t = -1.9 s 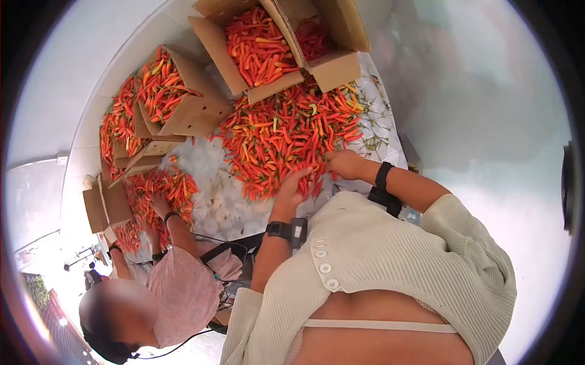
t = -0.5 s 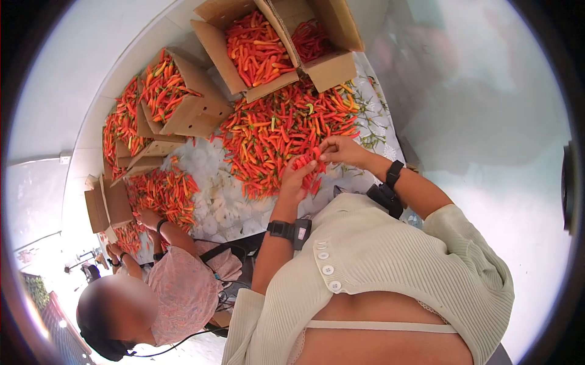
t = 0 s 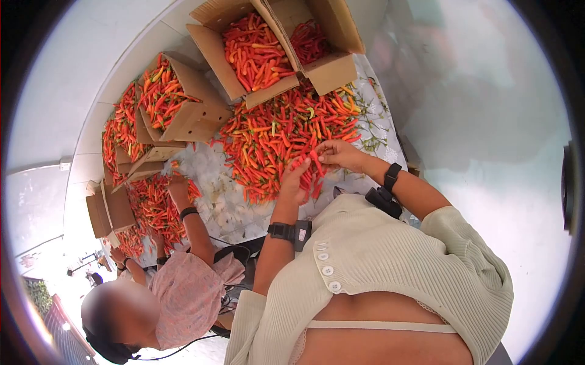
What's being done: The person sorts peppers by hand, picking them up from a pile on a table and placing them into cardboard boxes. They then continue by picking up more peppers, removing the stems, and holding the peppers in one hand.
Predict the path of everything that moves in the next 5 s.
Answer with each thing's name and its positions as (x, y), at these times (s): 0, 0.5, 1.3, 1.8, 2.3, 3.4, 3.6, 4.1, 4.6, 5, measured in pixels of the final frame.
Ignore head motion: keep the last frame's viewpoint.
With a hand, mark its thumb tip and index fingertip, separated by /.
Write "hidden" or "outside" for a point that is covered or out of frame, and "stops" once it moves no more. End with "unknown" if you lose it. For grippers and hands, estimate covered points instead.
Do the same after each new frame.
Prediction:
bunch of red chili peppers: (302, 164) (302, 149) (338, 134) (309, 130) (302, 143) (297, 127) (296, 110) (288, 75) (310, 48) hidden
few orange-red chili peppers: hidden hidden hidden (316, 82) (347, 106) (323, 98) (324, 88) (316, 70) (347, 38) hidden
left hand: (308, 160)/(305, 157) (284, 133)/(305, 129) (323, 113)/(340, 108) (277, 120)/(300, 93) (263, 133)/(292, 100) (249, 109)/(287, 83) (249, 95)/(285, 70) (250, 67)/(281, 45) (287, 36)/(304, 28) (311, 18)/(319, 20)
right hand: (319, 158)/(314, 152) (341, 153)/(332, 147) (348, 123)/(354, 111) (326, 83)/(312, 85) (339, 112)/(326, 99) (294, 105)/(301, 98) (296, 96)/(303, 82) (296, 74)/(302, 65) (329, 38)/(330, 33) (338, 26)/(332, 29)

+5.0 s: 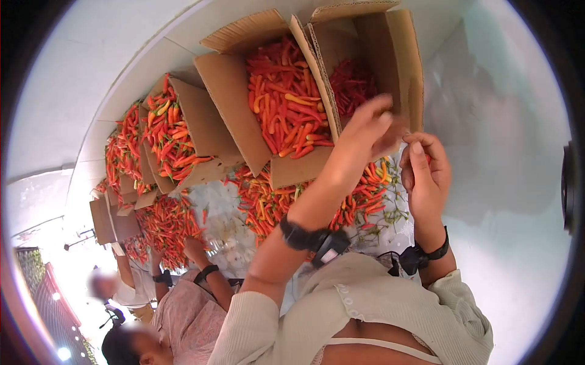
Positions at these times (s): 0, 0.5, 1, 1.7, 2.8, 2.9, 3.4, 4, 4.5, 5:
straight pale green pepper: (298, 193) (298, 193) (298, 193) (298, 193) (298, 193) (298, 193) (298, 193) (298, 193) (298, 193) (309, 211)
left hand: (382, 114)/(388, 104) (281, 231)/(294, 226) (273, 246)/(261, 240) (327, 240)/(324, 226) (320, 239)/(319, 227) (319, 240)/(319, 228) (319, 239)/(315, 228) (321, 259)/(315, 251) (309, 237)/(303, 232) (305, 213)/(301, 212)
right hand: (416, 146)/(406, 142) (290, 155)/(296, 129) (402, 257)/(402, 263) (371, 279)/(374, 271) (380, 268)/(382, 267) (384, 266)/(386, 265) (405, 248)/(406, 248) (426, 228)/(431, 218) (349, 202)/(350, 198) (368, 206)/(369, 200)

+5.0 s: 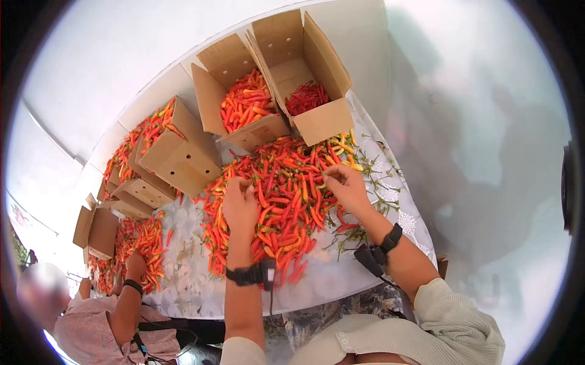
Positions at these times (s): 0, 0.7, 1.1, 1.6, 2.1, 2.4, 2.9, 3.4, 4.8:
straight pale green pepper: (262, 202) (278, 233) (281, 237) (275, 234) (275, 237) (278, 237) (281, 242) (280, 235) (301, 214)
curved pale green pepper: hidden hidden hidden (314, 193) (298, 218) (298, 218) (299, 219) (288, 227) (307, 208)
left hand: (251, 189)/(247, 185) (293, 229)/(288, 223) (292, 232)/(288, 226) (288, 225)/(285, 221) (284, 222)/(284, 211) (289, 225)/(290, 220) (289, 231)/(293, 231) (286, 227)/(288, 222) (267, 220)/(260, 198)
right hand: (326, 178)/(327, 175) (293, 227)/(302, 221) (306, 200)/(305, 207) (313, 199)/(314, 189) (299, 216)/(296, 212) (295, 224)/(292, 220) (293, 225)/(295, 228) (310, 209)/(306, 197) (308, 218)/(302, 211)

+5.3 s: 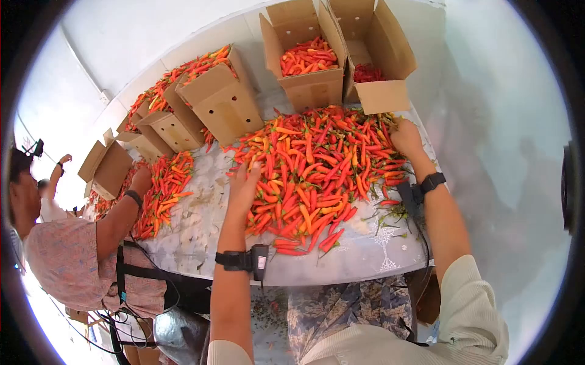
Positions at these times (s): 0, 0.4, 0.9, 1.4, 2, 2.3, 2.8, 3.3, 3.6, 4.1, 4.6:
orange chili pepper: hidden hidden hidden (315, 164) (324, 169) (323, 168) (287, 153) (280, 159) (276, 162) (310, 171) (310, 175)
red-orange chili pepper: hidden hidden hidden hidden hidden hidden hidden hidden (312, 179) (320, 166) (321, 172)
left hand: (256, 165)/(244, 164) (299, 152)/(277, 137) (295, 157)/(295, 153) (316, 165)/(311, 157) (324, 174)/(324, 162) (326, 172)/(322, 165) (290, 154)/(292, 151) (274, 149)/(284, 155) (285, 153)/(288, 157) (322, 171)/(319, 164) (322, 177)/(323, 171)
right hand: (392, 129)/(392, 122) (343, 146)/(342, 136) (340, 156)/(339, 149) (324, 170)/(327, 160) (331, 161)/(337, 171) (333, 157)/(334, 177) (356, 139)/(358, 150) (316, 198)/(315, 188) (324, 181)/(323, 171) (329, 167)/(332, 161) (327, 168)/(326, 171)

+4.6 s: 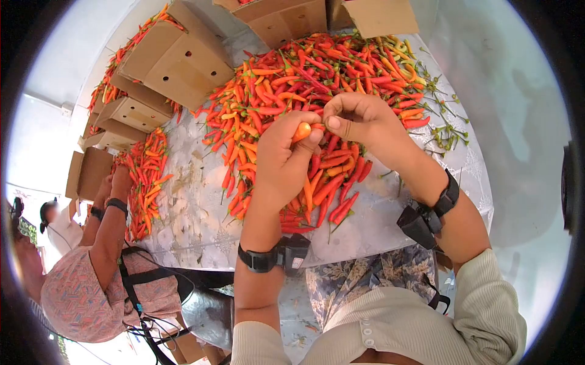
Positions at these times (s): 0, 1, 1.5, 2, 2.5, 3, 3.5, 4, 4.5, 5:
orange chili pepper: (301, 132) (275, 135) (295, 142) (307, 145) (234, 133) (270, 138) (270, 138) (295, 144) (295, 145) (271, 138)
red-orange chili pepper: (316, 127) (278, 125) (297, 130) (312, 135) (233, 121) (271, 129) (274, 129) (298, 135) (299, 136) (276, 129)
light orange chili pepper: hidden (328, 92) (312, 118) (328, 125) (250, 115) (280, 120) (278, 118) (306, 126) (308, 128) (280, 118)
red-orange chili pepper: hidden hidden hidden hidden hidden (329, 91) (291, 110) (320, 125) (324, 125) (295, 112)
left hand: (318, 133)/(319, 123) (298, 114)/(299, 111) (317, 123)/(315, 117) (331, 133)/(323, 119) (242, 104)/(252, 106) (296, 112)/(296, 110) (291, 111)/(296, 108) (324, 128)/(319, 118) (324, 132)/(319, 119) (293, 114)/(299, 110)
right hand: (325, 120)/(324, 124) (340, 109)/(349, 103) (328, 109)/(331, 111) (335, 102)/(336, 115) (334, 117)/(331, 103) (343, 100)/(349, 91) (326, 130)/(323, 117) (325, 108)/(333, 115) (333, 103)/(328, 115) (368, 74)/(368, 67)

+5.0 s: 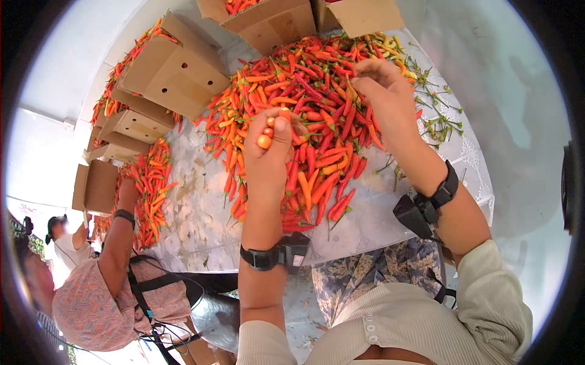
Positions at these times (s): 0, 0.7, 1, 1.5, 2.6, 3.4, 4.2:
orange chili pepper: (264, 141) (251, 142) (275, 141) (280, 146) (253, 139) (277, 145) (241, 145)
red-orange chili pepper: (268, 132) (249, 133) (274, 132) (280, 136) (250, 131) (274, 136) hidden
light orange chili pepper: (271, 122) (248, 125) (275, 123) (283, 127) (248, 123) (276, 126) (240, 126)
red-orange chili pepper: (284, 115) (255, 121) (284, 122) (293, 130) (258, 125) (286, 131) (248, 134)
orange chili pepper: hidden (304, 116) (303, 119) (310, 124) (264, 117) (298, 126) (251, 122)
yellow-orange chili pepper: hidden hidden hidden hidden hidden (308, 120) (261, 120)
left hand: (282, 117)/(289, 113) (268, 111)/(269, 112) (295, 117)/(294, 112) (308, 127)/(305, 118) (275, 112)/(269, 114) (311, 127)/(298, 117) (271, 115)/(260, 109)
right hand: (353, 73)/(353, 66) (318, 113)/(325, 102) (313, 118)/(314, 110) (317, 112)/(318, 118) (322, 133)/(321, 124) (317, 111)/(321, 107) (330, 101)/(330, 89)

